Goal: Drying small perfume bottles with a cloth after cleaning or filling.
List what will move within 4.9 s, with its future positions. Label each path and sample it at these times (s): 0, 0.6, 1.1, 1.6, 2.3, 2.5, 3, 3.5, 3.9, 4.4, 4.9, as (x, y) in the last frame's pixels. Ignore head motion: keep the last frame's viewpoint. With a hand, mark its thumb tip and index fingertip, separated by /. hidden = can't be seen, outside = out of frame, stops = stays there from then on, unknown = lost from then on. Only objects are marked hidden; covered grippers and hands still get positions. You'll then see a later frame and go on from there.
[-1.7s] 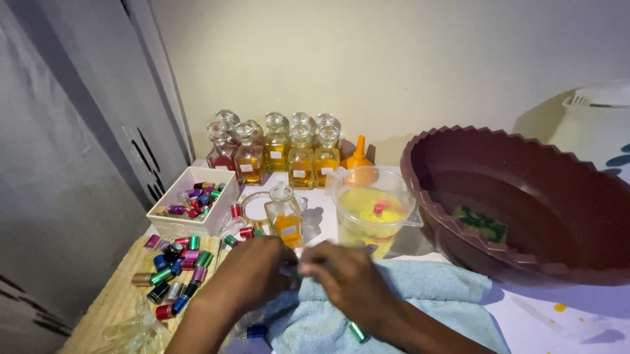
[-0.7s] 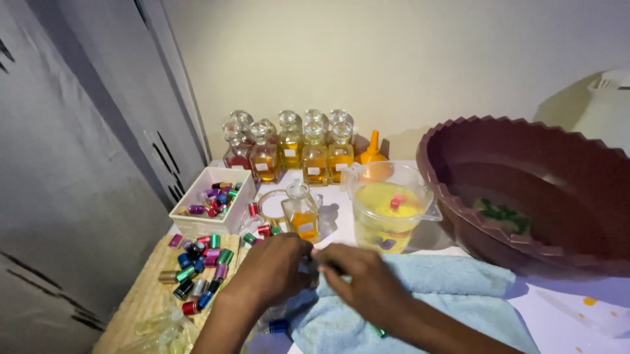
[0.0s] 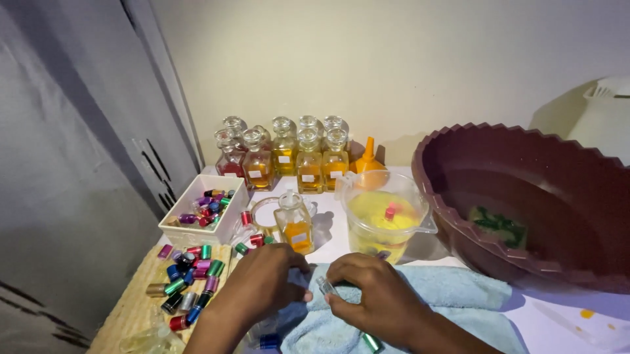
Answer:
small clear glass vial: (326, 288) (335, 281) (345, 284) (342, 265) (321, 272) (326, 269) (338, 263) (341, 260) (336, 265) (341, 271) (336, 266)
left hand: (306, 302)/(307, 273) (305, 302)/(305, 277) (306, 302)/(306, 279) (306, 300)/(302, 282) (300, 297)/(312, 295) (315, 281)/(312, 292) (327, 286)/(324, 288) (338, 297)/(334, 267) (341, 299)/(328, 276) (335, 319)/(325, 290) (325, 305)/(327, 274)
right hand: (327, 297)/(327, 285) (328, 290)/(321, 270) (336, 293)/(338, 288) (332, 281)/(327, 253) (337, 283)/(317, 261) (339, 280)/(325, 255) (344, 267)/(329, 236) (341, 261)/(329, 234) (341, 271)/(328, 246) stops

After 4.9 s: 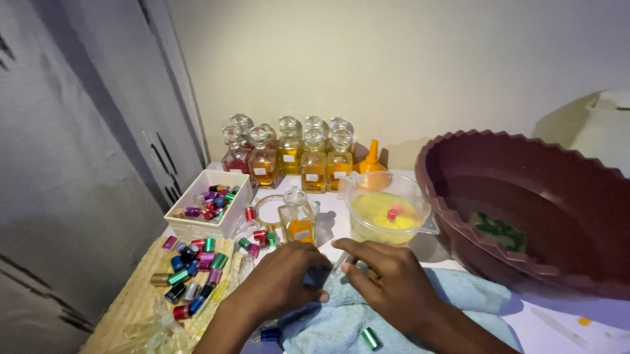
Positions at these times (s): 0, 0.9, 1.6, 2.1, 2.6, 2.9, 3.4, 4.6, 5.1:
small clear glass vial: (339, 263) (355, 267) hidden hidden (373, 264) (376, 260) hidden hidden (364, 269)
left hand: (326, 301)/(329, 272) (336, 305)/(341, 272) (351, 294)/(344, 274) (353, 296)/(345, 271) (350, 296)/(354, 271) (349, 298)/(356, 269) (349, 296)/(356, 267) (343, 292)/(346, 284) (377, 296)/(355, 284)
right hand: (344, 265)/(332, 243) (340, 273)/(350, 270) (342, 279)/(352, 276) (345, 262)/(358, 267) (355, 274)/(358, 273) (357, 268)/(369, 266) (365, 283)/(378, 281) (360, 282)/(374, 282) (356, 275)/(364, 264)

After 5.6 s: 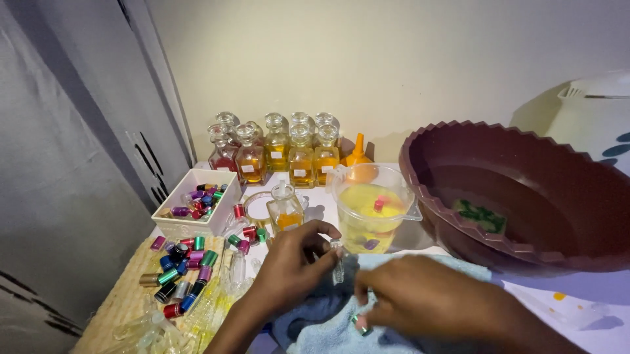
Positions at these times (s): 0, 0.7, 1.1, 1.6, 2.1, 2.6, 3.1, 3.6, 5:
small clear glass vial: (338, 264) (339, 263) (342, 264) (344, 265) (349, 275) hidden hidden hidden hidden
light blue towel: (379, 313) (379, 313) (379, 313) (379, 313) (379, 313) (369, 301) (372, 297) (369, 305) (375, 308)
green metallic cap: (360, 325) (413, 310) (435, 310) (426, 317) (424, 314) hidden hidden hidden hidden
left hand: (341, 253)/(339, 240) (341, 256)/(333, 246) (341, 264)/(334, 251) (344, 269)/(336, 255) (347, 279)/(341, 263) (324, 277)/(341, 269) (340, 277)/(353, 261) (359, 290)/(365, 274) (371, 292)/(340, 290)
right hand: (362, 327)/(364, 306) (429, 317)/(410, 307) (438, 323)/(439, 316) (420, 310)/(430, 311) (371, 353)/outside (377, 275)/(376, 278) (362, 303)/(358, 274) (357, 300)/(368, 284) (375, 293)/(366, 273)

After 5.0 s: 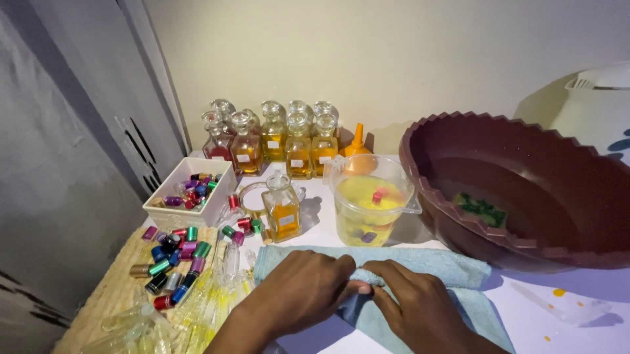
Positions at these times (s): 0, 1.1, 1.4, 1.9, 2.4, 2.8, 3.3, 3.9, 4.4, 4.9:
left hand: (369, 287)/(337, 284) (347, 287)/(360, 276) (349, 286)/(350, 278) (357, 282)/(356, 275) (345, 276)/(328, 284) (358, 275)/(327, 283) (351, 288)/(357, 275) (350, 285)/(332, 283) (355, 286)/(324, 286) (375, 299)/(356, 291)
right hand: (372, 288)/(364, 268) (366, 289)/(367, 278) (366, 291)/(368, 279) (369, 287)/(371, 275) (365, 289)/(366, 277) (367, 280)/(352, 281) (364, 293)/(365, 276) (362, 296)/(353, 265) (366, 295)/(369, 275) (362, 301)/(376, 286)

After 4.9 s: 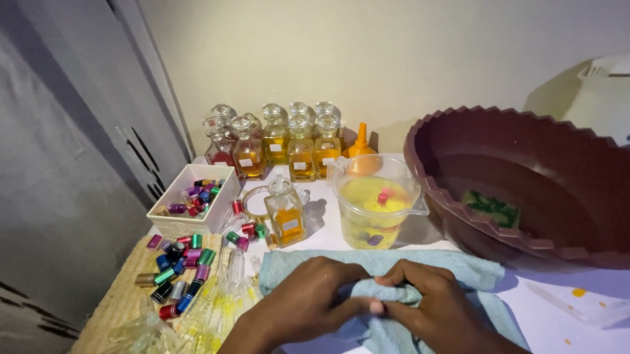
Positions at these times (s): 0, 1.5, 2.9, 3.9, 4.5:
left hand: (383, 305)/(364, 296) (364, 294)/(372, 277) (366, 286)/(344, 288) (368, 289)/(355, 298) (367, 299)/(361, 306)
right hand: (371, 305)/(385, 290) (367, 302)/(380, 292) (376, 289)/(382, 284) (378, 294)/(378, 280) (373, 309)/(385, 308)

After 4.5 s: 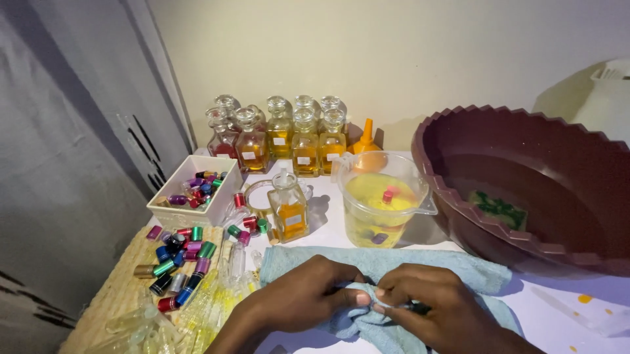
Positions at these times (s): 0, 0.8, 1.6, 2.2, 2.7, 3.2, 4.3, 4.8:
small clear glass vial: hidden hidden hidden hidden hidden hidden (356, 284) (345, 261)
light blue towel: (386, 313) (383, 304) (390, 297) (378, 301) (382, 301) (374, 300) (384, 304) (383, 305)
left hand: (370, 297)/(363, 304) (368, 275)/(373, 269) (355, 248)/(316, 271) (374, 259)/(328, 301) (370, 263)/(347, 294) (362, 257)/(336, 297) (363, 255)/(352, 287) (375, 260)/(365, 264)
right hand: (376, 308)/(388, 307) (387, 293)/(388, 274) (411, 271)/(400, 257) (381, 302)/(383, 285) (379, 298)/(402, 313) (365, 310)/(398, 310) (378, 310)/(390, 296) (382, 303)/(399, 288)

